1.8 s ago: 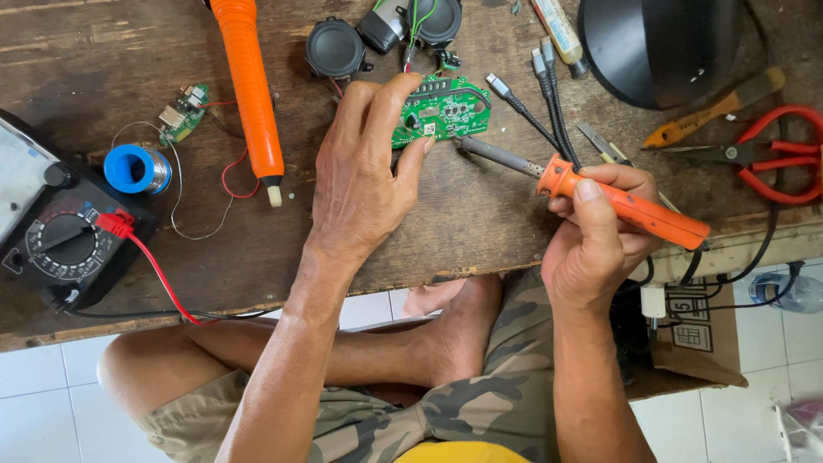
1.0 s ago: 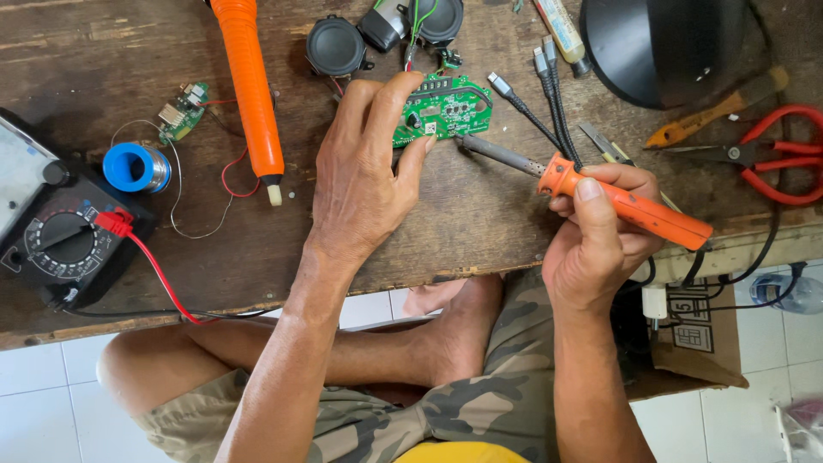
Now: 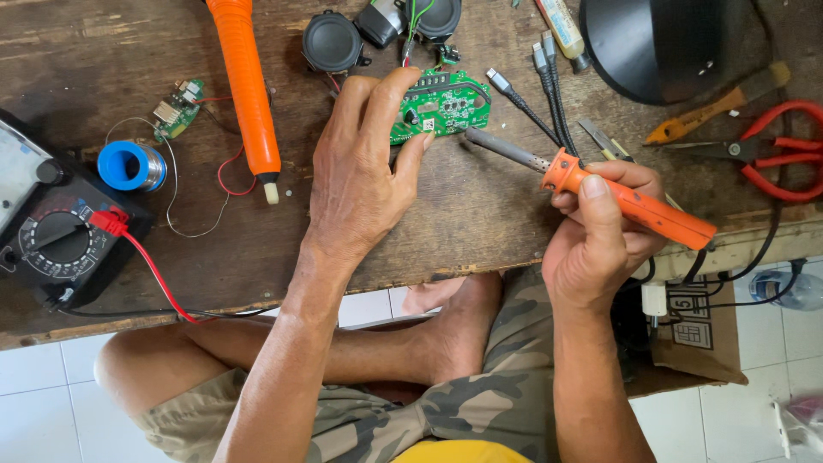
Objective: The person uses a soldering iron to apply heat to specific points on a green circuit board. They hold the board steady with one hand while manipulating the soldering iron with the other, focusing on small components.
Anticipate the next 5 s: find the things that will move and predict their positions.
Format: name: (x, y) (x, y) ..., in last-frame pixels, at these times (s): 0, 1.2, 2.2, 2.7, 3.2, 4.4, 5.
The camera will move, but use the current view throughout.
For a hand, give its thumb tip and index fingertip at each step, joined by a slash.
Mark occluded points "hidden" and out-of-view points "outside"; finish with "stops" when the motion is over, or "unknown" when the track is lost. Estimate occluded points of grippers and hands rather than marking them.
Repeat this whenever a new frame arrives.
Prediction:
orange soldering iron: (581, 181) (576, 182) (580, 183) (579, 182) (578, 181) (565, 198) (553, 199)
right hand: (594, 183)/(594, 177) (588, 184)/(590, 178) (593, 186)/(592, 180) (592, 182)/(594, 177) (591, 183)/(594, 178) (569, 202)/(582, 189) (561, 207)/(577, 194)

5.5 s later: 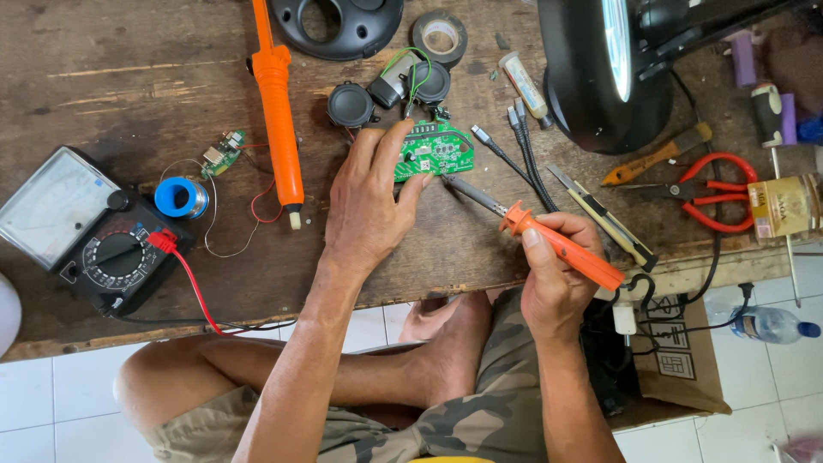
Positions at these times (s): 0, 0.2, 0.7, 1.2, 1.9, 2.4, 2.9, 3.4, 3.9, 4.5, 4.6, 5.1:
orange soldering iron: (529, 226) (528, 226) (532, 227) (528, 226) (541, 224) (541, 220) (546, 216) (549, 221) (545, 212) stops
large green circuit board: (432, 152) (431, 152) (433, 152) (432, 152) (432, 154) (428, 156) (425, 167) (424, 160) stops
left hand: (427, 176)/(410, 121) (427, 177)/(411, 122) (427, 179)/(411, 123) (427, 179)/(411, 123) (426, 181)/(410, 126) (422, 186)/(411, 125) (398, 201)/(395, 125) (390, 173)/(389, 140) (390, 168)/(392, 142) (393, 169)/(395, 131) (392, 169)/(397, 133) (394, 190)/(395, 133)
right hand: (534, 231)/(548, 221) (533, 230)/(546, 221) (540, 229)/(552, 220) (538, 229)/(549, 222) (547, 229)/(554, 221) (553, 227)/(556, 214) (566, 221)/(564, 207) (575, 221)/(569, 210) (571, 208)/(561, 200) (561, 204)/(555, 198) stops

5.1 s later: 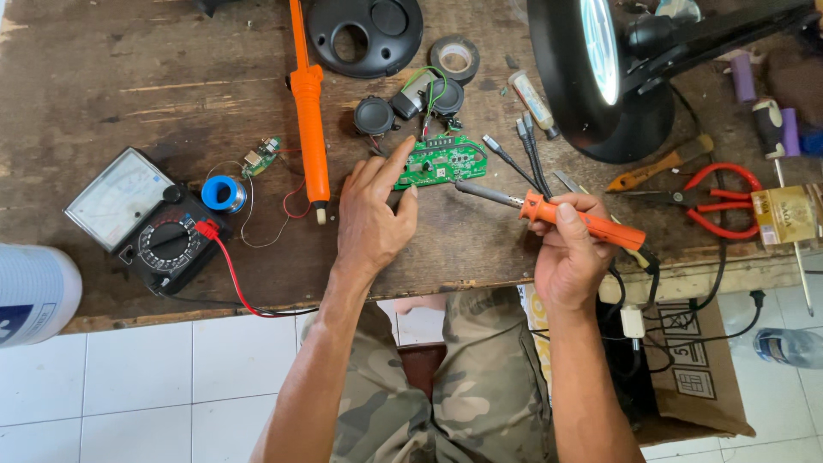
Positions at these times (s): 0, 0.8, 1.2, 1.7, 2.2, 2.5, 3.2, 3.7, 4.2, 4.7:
orange soldering iron: (545, 211) (543, 211) (541, 210) (530, 212) (533, 213) (526, 222) (520, 219) stops
right hand: (565, 207)/(562, 202) (563, 207)/(559, 202) (560, 207)/(558, 201) (538, 214)/(544, 201) (538, 216)/(546, 204) (533, 225)/(544, 215) (526, 222)/(535, 213) stops

